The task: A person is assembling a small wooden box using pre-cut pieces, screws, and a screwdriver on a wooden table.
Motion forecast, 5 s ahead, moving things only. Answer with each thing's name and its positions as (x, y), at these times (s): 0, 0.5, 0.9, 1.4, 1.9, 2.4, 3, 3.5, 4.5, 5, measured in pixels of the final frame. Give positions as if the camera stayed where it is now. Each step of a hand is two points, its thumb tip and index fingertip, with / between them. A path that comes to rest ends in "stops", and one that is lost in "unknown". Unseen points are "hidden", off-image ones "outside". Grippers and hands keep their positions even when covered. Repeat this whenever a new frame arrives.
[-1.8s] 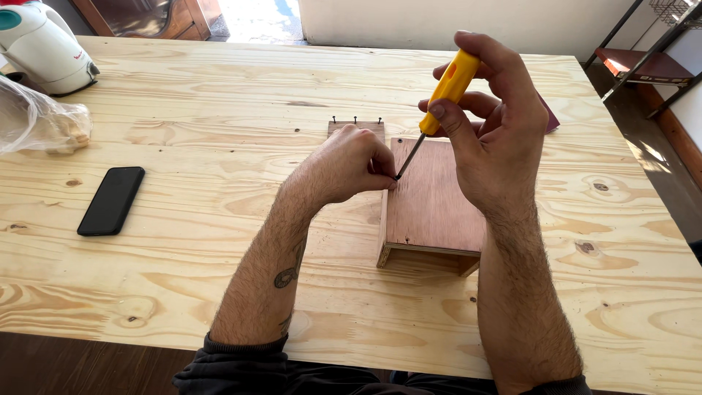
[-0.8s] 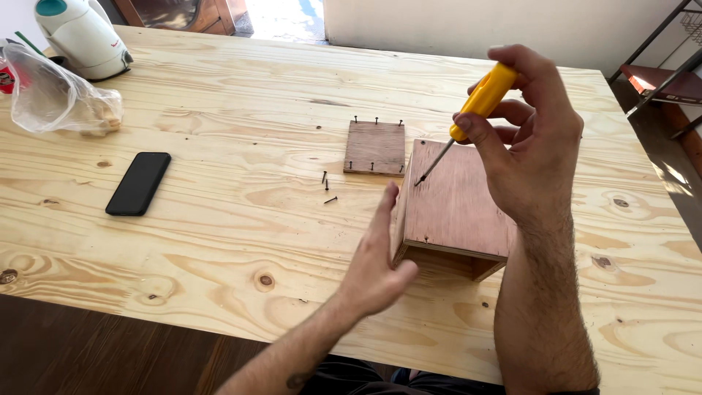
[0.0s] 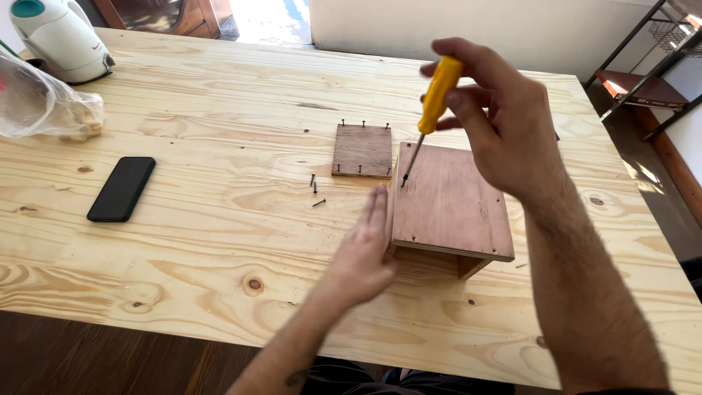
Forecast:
yellow-handled screwdriver: (431, 114) (422, 108) (422, 113) (421, 117) (424, 115) (430, 122) (426, 121) stops
left hand: (393, 254)/(383, 183) (410, 211)/(414, 157) (399, 207)/(405, 158) stops
right hand: (453, 97)/(441, 47) (418, 79)/(405, 36) (410, 85)/(417, 54) (432, 75)/(445, 77) (423, 86)/(421, 67) (422, 94)/(466, 79) (438, 93)/(448, 77) (415, 104)/(450, 83) (430, 78)/(393, 62) (417, 97)/(402, 60)

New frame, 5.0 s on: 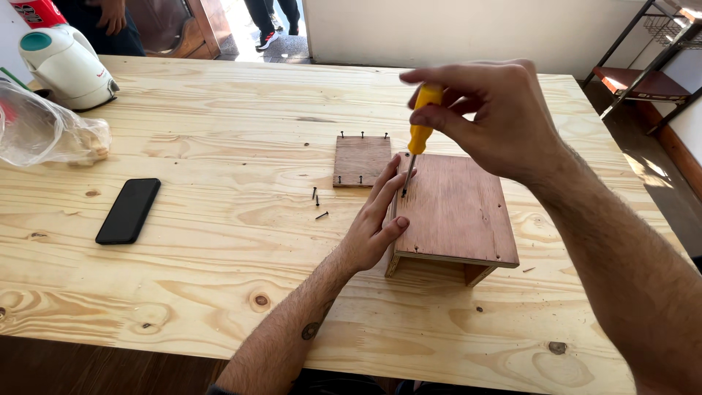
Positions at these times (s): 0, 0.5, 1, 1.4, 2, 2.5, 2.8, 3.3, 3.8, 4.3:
right hand: (416, 112)/(399, 78) (414, 109)/(400, 85) (434, 104)/(393, 82) (436, 107)/(405, 88) (422, 118)/(415, 95) (416, 120)/(423, 93) (443, 113)/(407, 73) (424, 117)/(405, 91) (425, 121)/(406, 96) (429, 118)/(415, 99)

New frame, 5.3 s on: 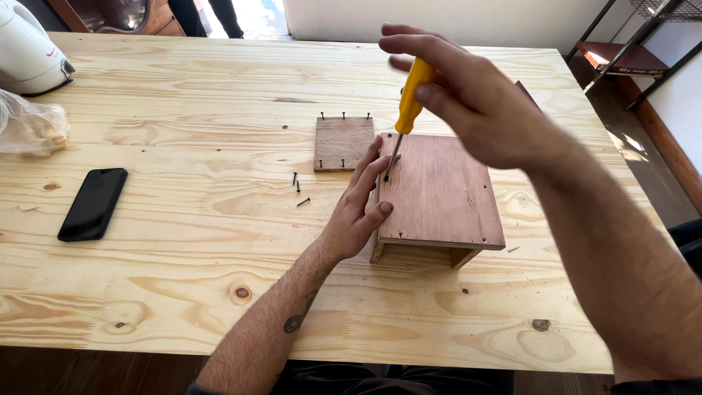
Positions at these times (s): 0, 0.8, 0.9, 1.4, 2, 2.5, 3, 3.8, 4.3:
yellow-handled screwdriver: (408, 116) (405, 116) (401, 117) (398, 118) (421, 121) (588, 163) (580, 143) (510, 180) (521, 171)
wooden box: (435, 200) (436, 201) (433, 203) (434, 202) (437, 201) (437, 201) (437, 201) (422, 203) (414, 202)
black screw: (386, 179) (386, 179) (384, 179) (384, 179) (386, 180) (410, 150) stops
black screw: (303, 202) (303, 202) (303, 202) (303, 202) (303, 202) (338, 185) (376, 167) (369, 182) (364, 192)
left hand: (391, 202)/(393, 157) (391, 200)/(396, 158) (389, 199)/(398, 160) (382, 199)/(398, 160) (367, 180)/(370, 152) (297, 197)/(300, 194) (369, 162)/(385, 163) (340, 222)/(351, 233) (357, 188)/(366, 186)
right hand: (420, 87)/(387, 51) (396, 97)/(396, 83) (387, 102)/(394, 84) (393, 101)/(389, 93) (430, 97)/(418, 63) (634, 123)/(615, 70) (586, 102)/(586, 79) (480, 192)/(509, 208) (492, 192)/(484, 173)

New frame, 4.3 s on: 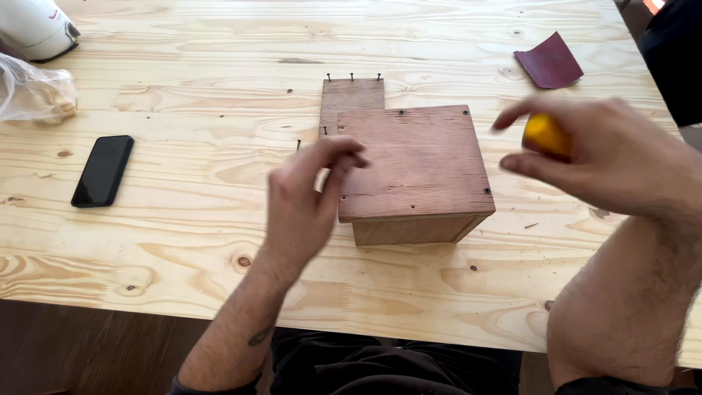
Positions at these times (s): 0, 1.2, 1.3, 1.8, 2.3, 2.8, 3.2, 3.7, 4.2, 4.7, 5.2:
yellow-handled screwdriver: (543, 137) (506, 123) (484, 121) (473, 122) (471, 128) (450, 128) (443, 121) (441, 137) (449, 116) (440, 136) (450, 139)
black screw: (362, 161) (417, 202) (417, 201) (418, 202) (419, 203) (418, 204) (416, 204) (413, 201) (412, 203) (408, 205) (408, 210)
left hand: (352, 157)/(362, 156) (428, 205)/(414, 155) (427, 205)/(411, 151) (426, 206)/(412, 156) (427, 205)/(416, 166) (428, 206)/(416, 170) (427, 210)/(414, 169) (430, 222)/(408, 155) (429, 220)/(407, 157) (429, 221)/(408, 161) (400, 212)/(392, 120)
right hand: (507, 161)/(500, 140) (507, 103)/(535, 35) (475, 100)/(496, 35) (464, 103)/(486, 36) (458, 118)/(478, 41) (461, 112)/(443, 43) (430, 83)/(436, 33) (468, 76)/(428, 16) (421, 79)/(459, 35) (430, 78)/(408, 34) (391, 113)/(460, 95)

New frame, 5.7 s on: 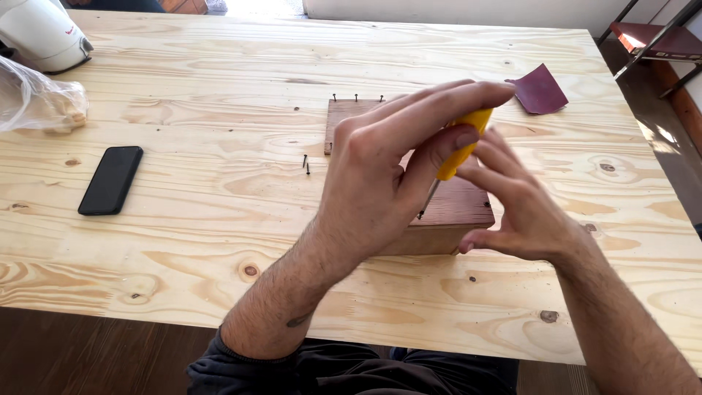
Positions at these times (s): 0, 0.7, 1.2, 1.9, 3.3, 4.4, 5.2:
yellow-handled screwdriver: (455, 156) (451, 143) (463, 149) (440, 144) (464, 146) (444, 143) (443, 143)
left hand: (465, 120)/(502, 95) (491, 123)/(493, 72) (490, 117)/(502, 84) (487, 127)/(472, 85) (469, 115)/(505, 70) (488, 124)/(483, 64) (491, 122)/(481, 77)
right hand: (454, 247)/(438, 168) (436, 230)/(449, 173) (437, 244)/(465, 167) (438, 236)/(463, 171) stops

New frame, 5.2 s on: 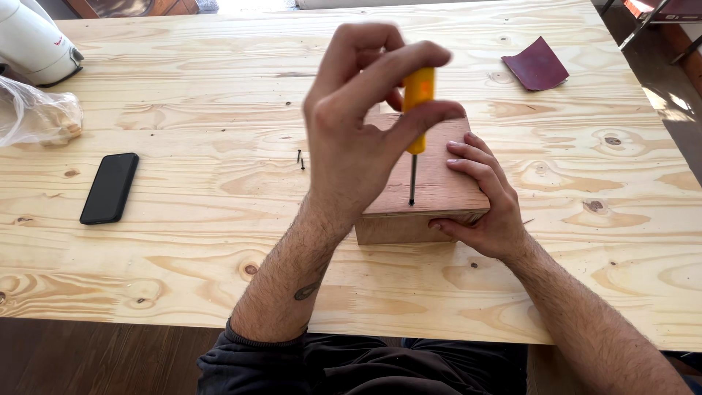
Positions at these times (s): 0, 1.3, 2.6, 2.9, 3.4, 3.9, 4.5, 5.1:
yellow-handled screwdriver: (417, 132) (423, 130) (413, 143) (415, 142) (417, 136) (318, 102) (450, 178) (578, 193)
wooden box: (412, 172) (412, 174) (411, 173) (410, 174) (410, 174) (417, 171) (429, 162) (429, 162)
left hand: (465, 105)/(450, 59) (457, 118)/(449, 71) (421, 119)/(447, 51) (459, 120)/(451, 53) (414, 108)/(434, 46) (324, 37)/outside (469, 183)/(486, 176) (388, 118)/(391, 138)
right hand: (432, 221)/(451, 163) (433, 221)/(451, 162) (432, 221)/(450, 162) (433, 221)/(451, 162) (433, 222)/(452, 161) (443, 222)/(478, 140) (531, 217)/(559, 151) (557, 157)/(543, 152)

